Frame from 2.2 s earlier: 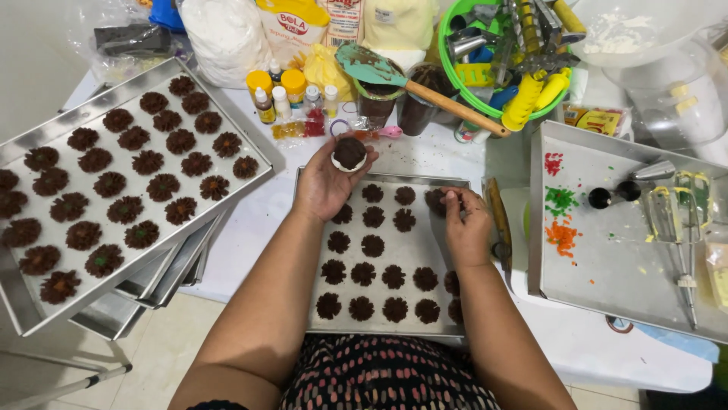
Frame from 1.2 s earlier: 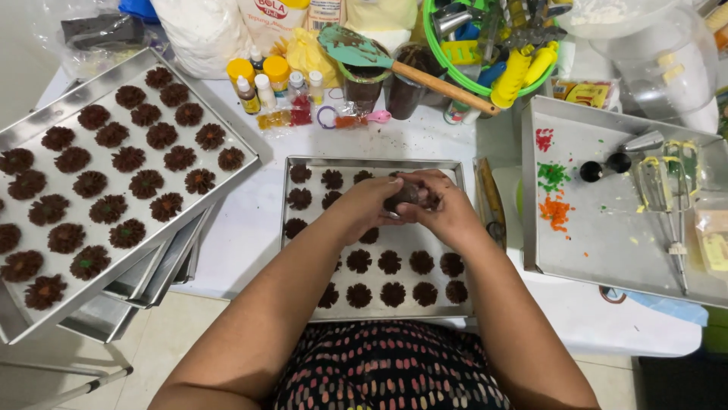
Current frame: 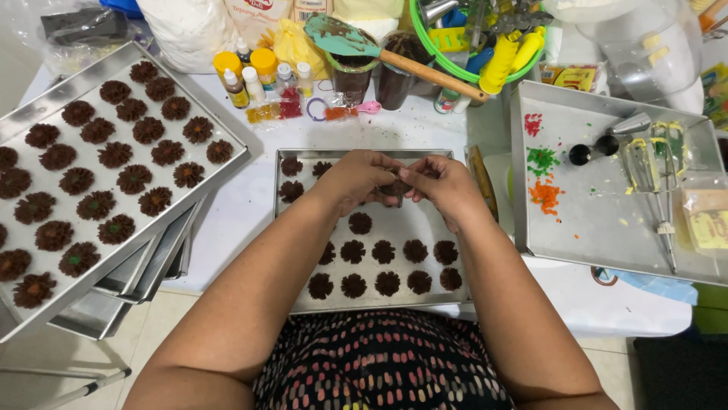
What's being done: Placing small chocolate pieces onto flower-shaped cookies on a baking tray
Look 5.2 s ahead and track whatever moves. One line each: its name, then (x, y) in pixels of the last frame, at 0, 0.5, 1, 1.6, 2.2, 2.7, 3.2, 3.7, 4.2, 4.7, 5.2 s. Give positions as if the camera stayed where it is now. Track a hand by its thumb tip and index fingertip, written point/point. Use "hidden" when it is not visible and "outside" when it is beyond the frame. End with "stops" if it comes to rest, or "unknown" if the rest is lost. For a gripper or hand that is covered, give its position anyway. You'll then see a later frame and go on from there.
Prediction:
metal piping nozzle with chocolate dough: (395, 186) (395, 190) (400, 180) (405, 188) (388, 168) (350, 162) (354, 168) (392, 193) (392, 201) (398, 206) (398, 204)
left hand: (398, 181)/(401, 168) (397, 188)/(402, 176) (395, 177)/(406, 169) (389, 178)/(396, 175) (378, 159)/(391, 152) (335, 152)/(352, 143) (339, 160)/(355, 151) (389, 183)/(398, 173) (383, 192)/(393, 188) (400, 193)/(399, 191) (401, 188)/(401, 189)
right hand: (402, 172)/(404, 174) (402, 180)/(404, 179) (410, 169)/(409, 176) (395, 201)/(402, 171) (417, 153)/(408, 146) (379, 202)/(378, 198) (428, 166)/(430, 166) (395, 204)/(403, 177) (395, 204)/(399, 184) (398, 204)/(406, 191) (396, 202)/(404, 191)

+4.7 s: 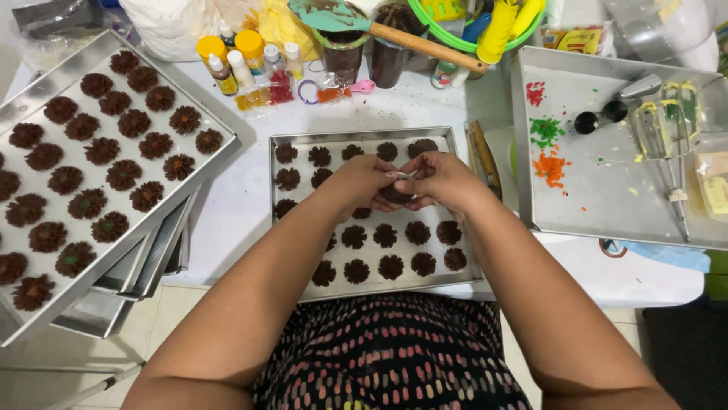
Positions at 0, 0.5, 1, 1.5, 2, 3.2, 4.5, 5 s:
metal piping nozzle with chocolate dough: (397, 188) (397, 186) (399, 191) (401, 193) (398, 195) (392, 198) (404, 189) (426, 179)
left hand: (398, 174)/(397, 173) (399, 169)/(399, 171) (407, 180)/(402, 168) (406, 184)/(404, 171) (396, 187)/(395, 172) (395, 187)/(394, 175) (364, 137)/(359, 136) (344, 192)/(358, 179)
right hand: (397, 186)/(405, 173) (394, 184)/(402, 173) (400, 187)/(404, 172) (402, 188)/(403, 181) (403, 190)/(399, 175) (394, 195)/(391, 192) (409, 189)/(401, 171) (441, 179)/(426, 168)

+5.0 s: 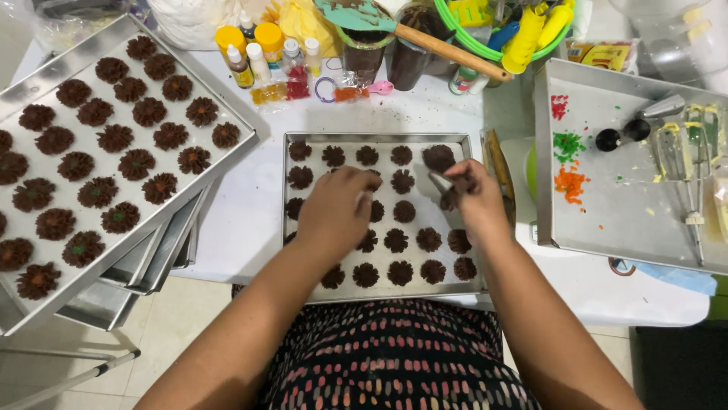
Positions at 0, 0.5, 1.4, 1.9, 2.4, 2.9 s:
metal piping nozzle with chocolate dough: (445, 188) (462, 206) (473, 218) (472, 229) (470, 227) (460, 235)
small metal baking tray of chocolate flower cookies: (382, 216) (382, 216) (379, 220) (380, 218) (381, 209) (374, 204)
left hand: (365, 196)/(378, 184) (401, 234)/(404, 227) (293, 218)/(298, 195) (296, 233)/(289, 202) (317, 206)/(297, 181) (320, 183)/(301, 165)
right hand: (459, 188)/(446, 177) (456, 199)/(463, 185) (485, 235)/(476, 200) (473, 233)/(472, 207) (476, 233)/(470, 206) (450, 239)/(462, 217)

